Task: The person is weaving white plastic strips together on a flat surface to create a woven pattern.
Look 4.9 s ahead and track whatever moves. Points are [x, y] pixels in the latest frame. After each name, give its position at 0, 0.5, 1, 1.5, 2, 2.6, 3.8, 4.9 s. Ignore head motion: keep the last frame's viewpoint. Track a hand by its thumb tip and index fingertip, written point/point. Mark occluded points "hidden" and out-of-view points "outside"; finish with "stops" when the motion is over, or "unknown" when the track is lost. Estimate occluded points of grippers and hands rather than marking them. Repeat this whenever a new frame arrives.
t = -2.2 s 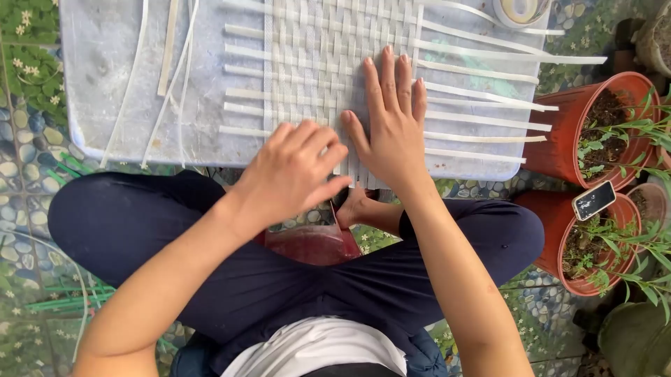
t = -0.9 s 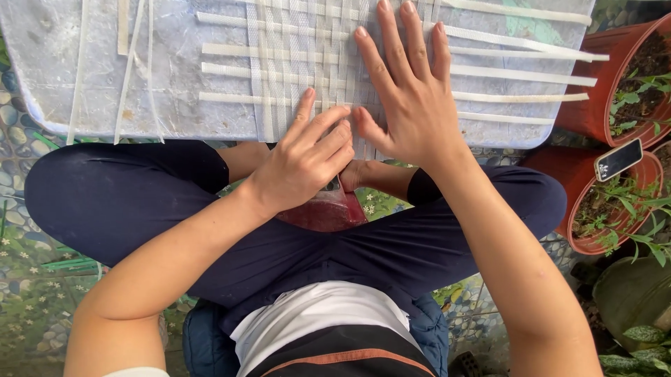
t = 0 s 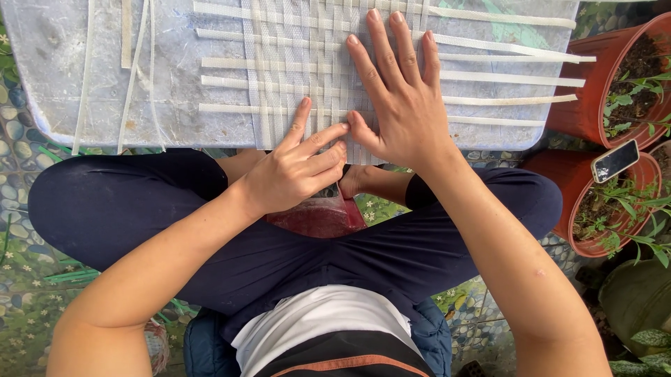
woven white plastic strip mat: [335, 47] [335, 50] [333, 46] [330, 42] [331, 34] [331, 41] [328, 56] [324, 67]
left hand: [339, 152]/[335, 164] [341, 151]/[337, 163] [336, 148]/[335, 161] [327, 133]/[328, 136] [328, 139]/[331, 150] [328, 148]/[325, 162] [321, 172]/[332, 132] [317, 134]/[320, 154]
right hand: [343, 111]/[350, 40] [343, 110]/[350, 39] [342, 109]/[349, 39] [336, 118]/[348, 39] [335, 120]/[348, 39] [336, 120]/[348, 39] [335, 116]/[347, 40] [325, 129]/[346, 42]

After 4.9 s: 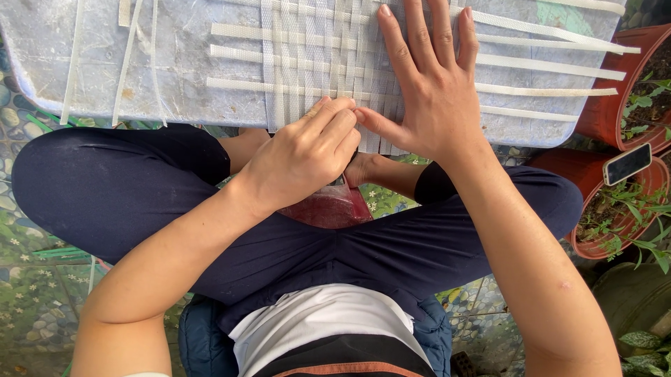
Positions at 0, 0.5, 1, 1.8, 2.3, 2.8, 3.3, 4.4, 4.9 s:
woven white plastic strip mat: [354, 40] [355, 42] [354, 46] [356, 49] [358, 54] [355, 55] stops
left hand: [340, 116]/[341, 139] [339, 126]/[338, 149] [332, 119]/[335, 142] [336, 131]/[334, 153] [338, 121]/[334, 150] [337, 125]/[338, 148] [346, 170]/[349, 135] [328, 114]/[328, 133] [325, 124]/[323, 150]
right hand: [349, 112]/[380, 12] [349, 113]/[380, 12] [347, 113]/[380, 12] [349, 110]/[382, 12] [350, 118]/[382, 15] [354, 135]/[379, 27] [350, 127]/[375, 23] [342, 112]/[376, 14] [341, 112]/[376, 17]

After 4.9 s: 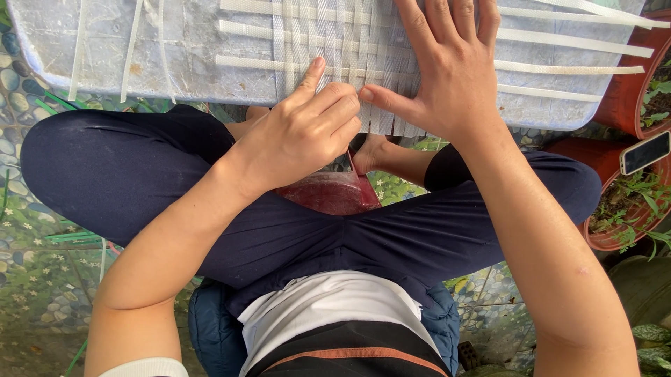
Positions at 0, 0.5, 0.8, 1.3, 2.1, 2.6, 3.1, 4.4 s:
left hand: [338, 101]/[335, 130] [339, 110]/[328, 134] [321, 97]/[330, 126] [334, 96]/[332, 129] [336, 100]/[330, 134] [324, 104]/[338, 94] [335, 106]/[332, 118] [343, 118]/[335, 144]

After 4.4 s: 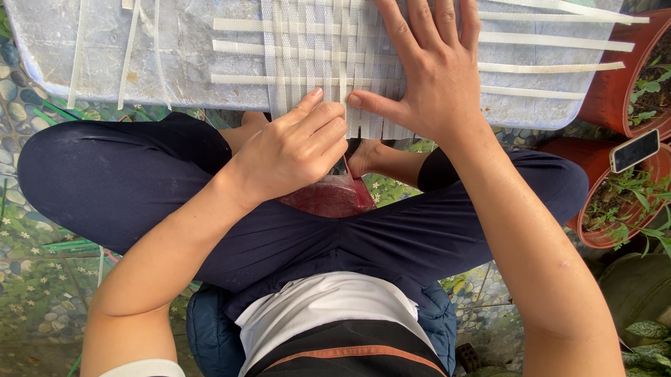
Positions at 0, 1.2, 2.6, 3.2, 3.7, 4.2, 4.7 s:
woven white plastic strip mat: [356, 36] [357, 21] [359, 14] [359, 13] outside outside [363, 2]
left hand: [332, 120]/[325, 145] [320, 122]/[319, 120] [328, 121]/[321, 146] [328, 122]/[321, 146] [332, 115]/[338, 132] [333, 117]/[332, 145] [334, 118]/[330, 146]
right hand: [343, 96]/outside [358, 81]/[376, 17] [330, 91]/[349, 7] [332, 91]/[347, 8] [331, 102]/[351, 10] stops

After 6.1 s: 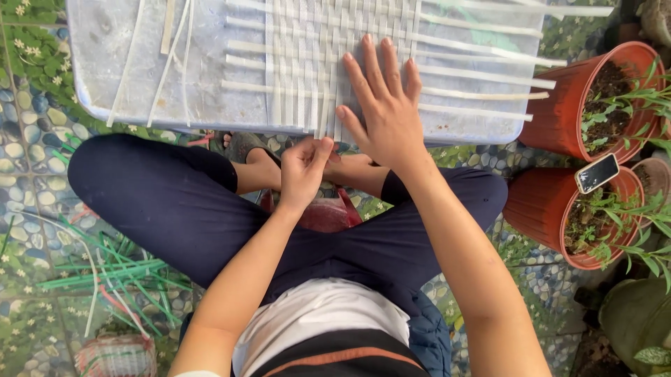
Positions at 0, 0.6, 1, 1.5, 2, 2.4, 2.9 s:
blue-grey plastic table: [306, 63] [306, 63] [312, 35] [309, 66] [324, 17] [326, 7] [322, 14]
woven white plastic strip mat: [341, 44] [342, 26] stops
left hand: [328, 140]/[337, 156] [37, 131]/[56, 114] [65, 22]/[94, 35] [76, 60]/[84, 50] [88, 50]/[100, 60] [79, 56]/[98, 68] [91, 72]/[97, 70]
right hand: [336, 107]/[346, 55] [563, 137]/[576, 130] [557, 101]/[520, 66] [543, 108]/[505, 82] [546, 109]/[515, 92] [548, 120]/[512, 102] [539, 117]/[511, 94]

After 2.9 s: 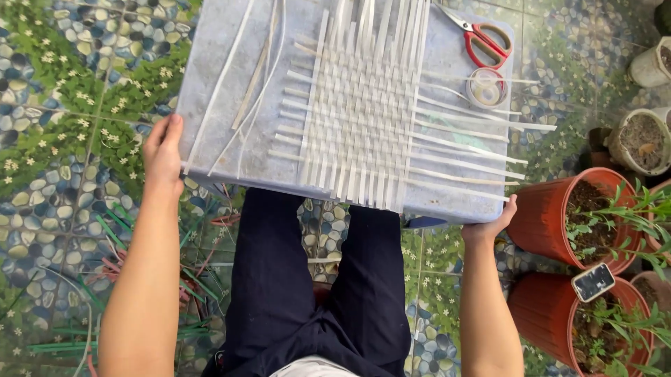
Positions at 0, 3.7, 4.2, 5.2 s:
blue-grey plastic table: [348, 98] [345, 61] stops
woven white plastic strip mat: [361, 113] [361, 113] [361, 113] [369, 102]
left hand: [183, 112]/[184, 114] [126, 154]/[152, 144] [312, 172]/[317, 161] [336, 177]/[342, 167]
right hand: [517, 193]/[494, 177] [472, 173]/[467, 162] [395, 167]/[399, 148] [346, 171]/[346, 139]

